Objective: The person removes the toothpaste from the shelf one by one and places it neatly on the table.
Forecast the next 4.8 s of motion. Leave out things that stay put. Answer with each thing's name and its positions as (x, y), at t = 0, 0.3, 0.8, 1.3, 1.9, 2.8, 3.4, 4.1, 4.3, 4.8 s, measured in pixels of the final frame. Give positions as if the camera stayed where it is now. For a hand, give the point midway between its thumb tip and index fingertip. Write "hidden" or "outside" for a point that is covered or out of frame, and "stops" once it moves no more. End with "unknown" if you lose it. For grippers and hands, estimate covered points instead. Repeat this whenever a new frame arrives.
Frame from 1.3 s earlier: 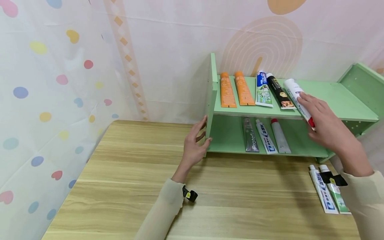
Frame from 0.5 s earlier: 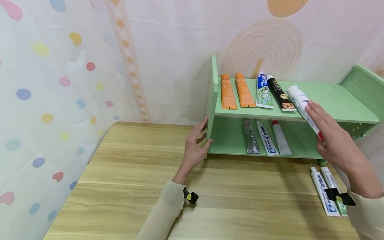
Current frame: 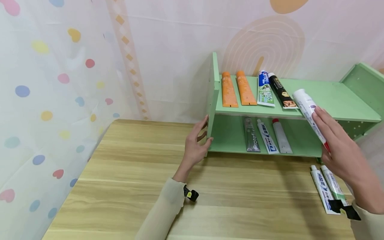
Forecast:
white and red Colgate toothpaste tube: (313, 117) (316, 120) (326, 129) (330, 143) (321, 159) (307, 174) (304, 178) (309, 182) (309, 182) (310, 190)
right hand: (310, 129) (316, 134) (324, 143) (328, 155) (319, 169) (305, 181) (301, 186) (304, 187) (304, 189) (303, 200)

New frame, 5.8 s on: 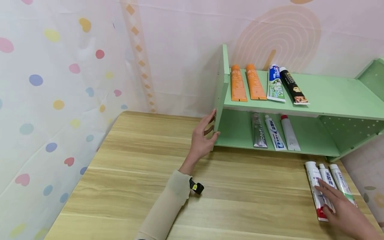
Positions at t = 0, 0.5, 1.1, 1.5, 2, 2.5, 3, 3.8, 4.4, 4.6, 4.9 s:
right hand: (307, 195) (309, 178) (313, 165) (310, 156) (307, 141) (304, 126) (295, 113) (297, 94) (298, 78) (297, 74) unknown

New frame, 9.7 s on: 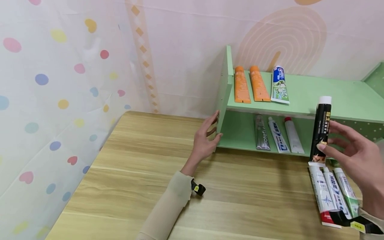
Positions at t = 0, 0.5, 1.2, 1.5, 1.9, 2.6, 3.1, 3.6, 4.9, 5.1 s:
black toothpaste tube: (321, 131) (319, 151) (307, 165) (305, 171) (304, 178) (305, 189) (306, 192) stops
right hand: (314, 133) (310, 151) (297, 163) (294, 169) (294, 177) (295, 184) (295, 189) (297, 191) (300, 167) (301, 161)

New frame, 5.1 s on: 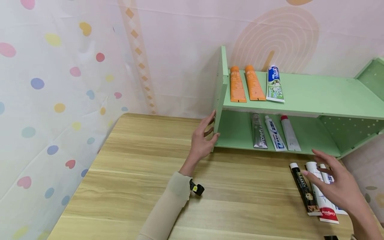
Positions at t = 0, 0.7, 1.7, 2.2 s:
right hand: (297, 159) (298, 143) (280, 116) unknown

